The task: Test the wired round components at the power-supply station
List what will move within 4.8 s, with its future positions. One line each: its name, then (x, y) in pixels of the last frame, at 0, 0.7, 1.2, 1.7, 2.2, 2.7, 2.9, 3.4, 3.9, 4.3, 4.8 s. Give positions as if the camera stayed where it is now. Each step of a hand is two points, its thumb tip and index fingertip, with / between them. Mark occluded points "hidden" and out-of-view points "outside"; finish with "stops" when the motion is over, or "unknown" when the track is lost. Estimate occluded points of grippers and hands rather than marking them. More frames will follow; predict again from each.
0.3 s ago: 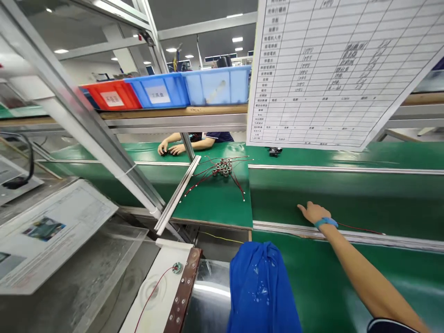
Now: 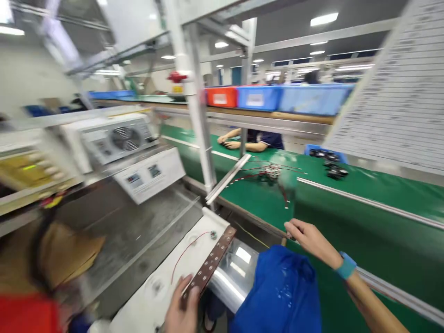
round circuit component with red-black wire: (289, 231) (138, 305) (143, 302) (135, 308) (138, 307) (136, 308) (139, 304) (145, 299) (147, 297) stops
left hand: (195, 286)/(192, 277) outside outside (169, 330)/(184, 320) (168, 329)/(169, 317) outside outside (164, 306)/(163, 323) (166, 305)/(164, 322) (166, 308)/(164, 324) (165, 311)/(164, 324)
right hand: (285, 225)/(290, 238) (155, 295)/(143, 299) (163, 288)/(146, 287) (145, 300)/(149, 294) (141, 301)/(145, 290) (152, 295)/(154, 286) (163, 280)/(162, 278) (170, 277)/(169, 272) (171, 275)/(170, 272) (166, 282)/(164, 278) (153, 306)/(152, 291)

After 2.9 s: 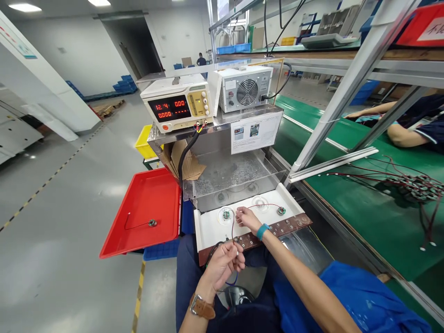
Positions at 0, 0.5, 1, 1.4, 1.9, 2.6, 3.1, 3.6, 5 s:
left hand: (238, 245)/(241, 250) (238, 227)/(234, 236) (237, 228)/(233, 236) (236, 229)/(233, 237) (235, 230)/(233, 237) (235, 229)/(232, 236) (235, 230)/(232, 237) (229, 217)/(229, 227) (240, 214)/(241, 212)
right hand: (237, 212)/(236, 210) (241, 213)/(240, 210) (241, 213)/(240, 210) (237, 214)/(235, 211) (225, 222)/(226, 213) (225, 219)/(226, 213) (225, 219)/(226, 213) (225, 214)/(226, 210) (276, 208)/(274, 207)

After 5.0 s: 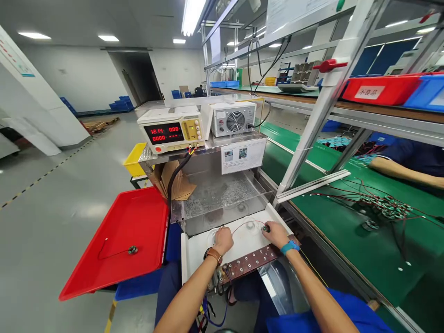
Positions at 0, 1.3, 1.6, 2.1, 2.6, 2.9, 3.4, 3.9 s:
round circuit component with red-black wire: (266, 228) (216, 238) stops
left hand: (230, 237)/(232, 235) (217, 256)/(220, 260) (224, 250)/(224, 253) (227, 255)/(224, 262) stops
right hand: (266, 230)/(265, 229) (215, 244)/(214, 240) stops

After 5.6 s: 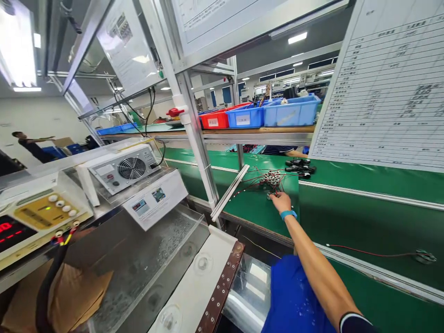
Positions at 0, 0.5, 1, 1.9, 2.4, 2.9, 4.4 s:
round circuit component with red-black wire: (424, 256) (424, 256) (385, 237) outside outside outside outside
right hand: (270, 196)/(273, 195) (295, 198)/(295, 192) (378, 237)/(373, 228) outside/(161, 326) outside/(165, 328) outside/(168, 325) outside/(166, 328)

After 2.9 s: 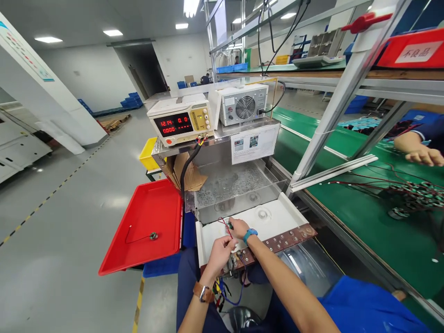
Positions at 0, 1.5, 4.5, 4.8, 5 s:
left hand: (238, 237)/(237, 245) (236, 245)/(236, 250) (238, 278)/(246, 284) (234, 283)/(243, 292) (236, 279)/(246, 294)

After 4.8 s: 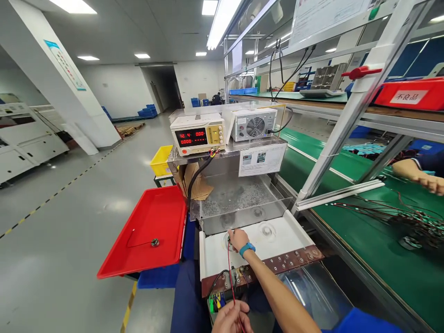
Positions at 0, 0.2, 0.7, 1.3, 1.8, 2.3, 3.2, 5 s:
left hand: (237, 300)/(246, 312) (241, 295)/(249, 314) (243, 271)/(242, 273) (243, 257)/(243, 260) (244, 257)/(240, 263) (243, 257)/(239, 264) (241, 259)/(238, 263) unknown

